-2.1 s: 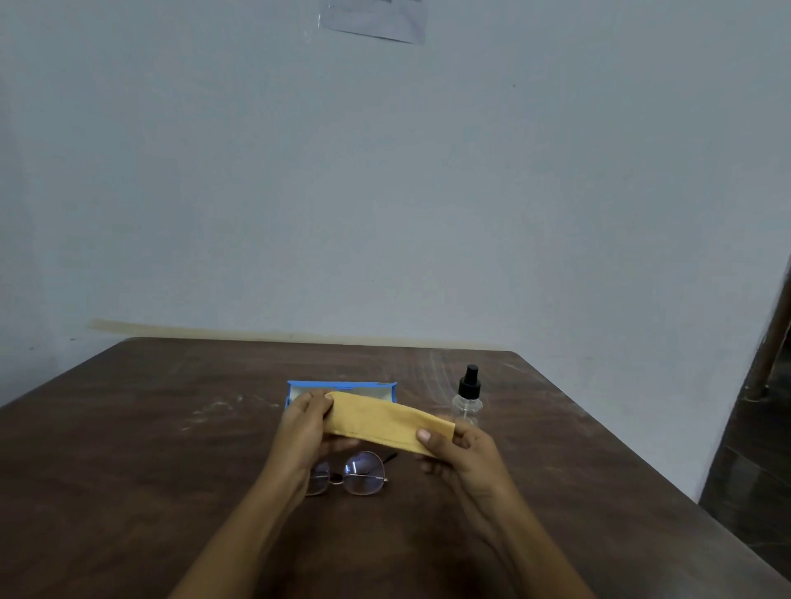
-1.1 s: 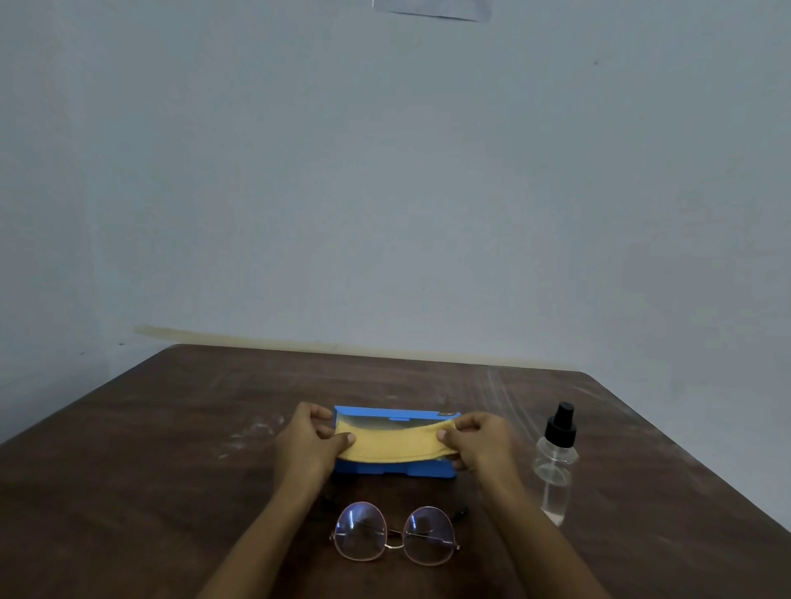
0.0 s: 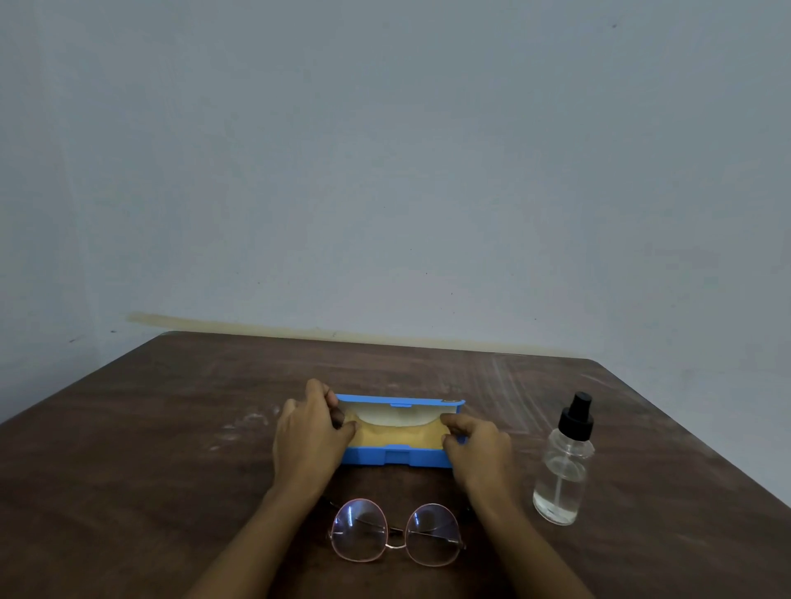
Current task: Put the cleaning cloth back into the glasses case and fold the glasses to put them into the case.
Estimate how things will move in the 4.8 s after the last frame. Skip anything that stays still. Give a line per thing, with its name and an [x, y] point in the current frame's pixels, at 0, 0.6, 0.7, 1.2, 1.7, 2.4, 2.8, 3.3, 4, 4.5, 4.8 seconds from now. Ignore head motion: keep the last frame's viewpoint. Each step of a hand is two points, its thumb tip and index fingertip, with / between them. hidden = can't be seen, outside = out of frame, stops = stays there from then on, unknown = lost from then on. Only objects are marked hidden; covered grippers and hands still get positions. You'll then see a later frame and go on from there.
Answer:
round metal-framed glasses: [395, 534] [395, 534] [395, 534] [395, 534] [395, 534] [395, 521] [403, 497] [409, 499] [413, 518] [432, 504] [383, 468]
left hand: [354, 414]/[335, 400] [353, 415]/[340, 402] [353, 416]/[340, 402] [330, 419]/[321, 418] [299, 544]/[295, 536] [325, 524]/[332, 539] [337, 521]/[334, 528] [399, 416]/[402, 417] [431, 417]/[424, 418] [402, 408]/[398, 419] [322, 412]/[330, 425]
right hand: [449, 431]/[444, 407] [452, 425]/[437, 411] [454, 423]/[440, 409] [439, 422]/[423, 414] [500, 525]/[482, 515] [464, 531]/[458, 530] [471, 499]/[472, 499] [467, 443]/[463, 440] [427, 423]/[458, 392] [448, 417]/[440, 405] [472, 521]/[452, 473]

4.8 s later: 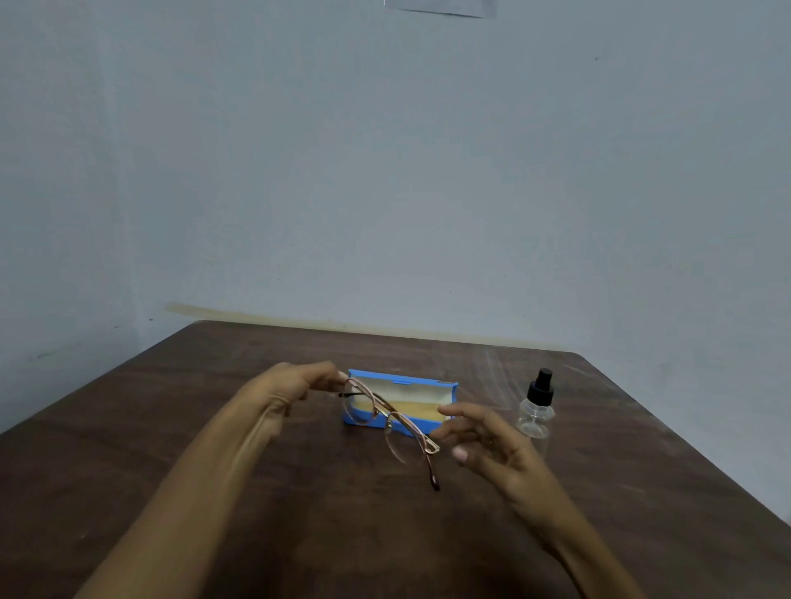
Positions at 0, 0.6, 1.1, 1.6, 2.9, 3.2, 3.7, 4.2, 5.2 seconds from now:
round metal-framed glasses: [388, 420] [387, 426] [393, 402] [394, 400] [398, 395] [400, 394] [401, 399] [399, 401] [399, 407]
left hand: [343, 376]/[349, 385] [339, 396]/[341, 402] [346, 395]/[344, 396] [352, 382]/[351, 381] [359, 374]/[346, 369] [360, 372]/[345, 365] [362, 377]/[348, 366] [362, 381]/[350, 371] [353, 366]/[363, 370]
right hand: [451, 452]/[437, 416] [432, 438]/[427, 430] [440, 410]/[430, 399] [439, 413]/[437, 406] [443, 396]/[442, 387] [445, 394]/[442, 388] [447, 396]/[445, 389] [444, 398]/[442, 390] [453, 377]/[445, 364]

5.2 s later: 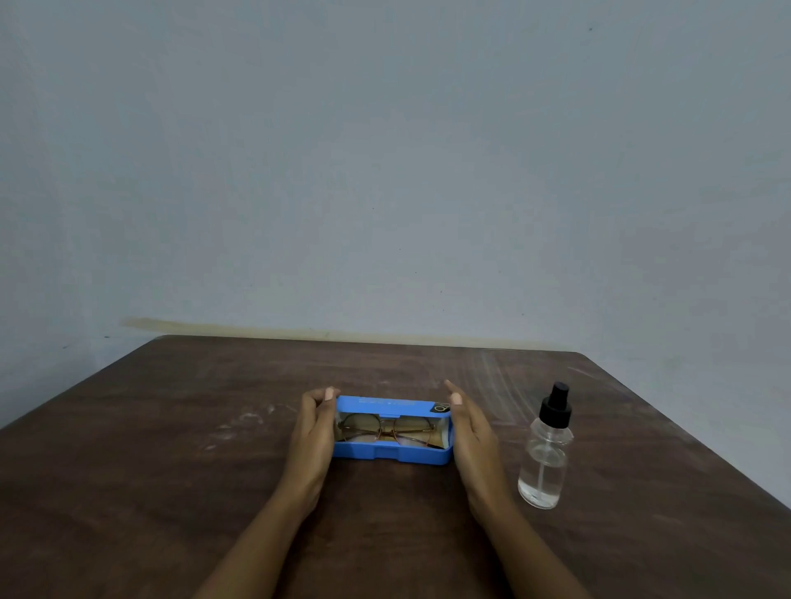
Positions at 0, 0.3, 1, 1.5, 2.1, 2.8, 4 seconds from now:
blue glasses case: [392, 431] [391, 435] [385, 440] [385, 440] [393, 442] [388, 441] [406, 480]
left hand: [331, 387]/[344, 391] [335, 399]/[340, 402] [337, 424]/[343, 401] [337, 429]/[343, 403] [338, 423]/[352, 403] [364, 428]/[345, 401] [363, 473]/[338, 436]
right hand: [450, 395]/[440, 379] [442, 413]/[433, 395] [443, 433]/[414, 416] [441, 439]/[415, 417] [421, 430]/[415, 419] [421, 432]/[417, 419] [453, 476]/[475, 438]

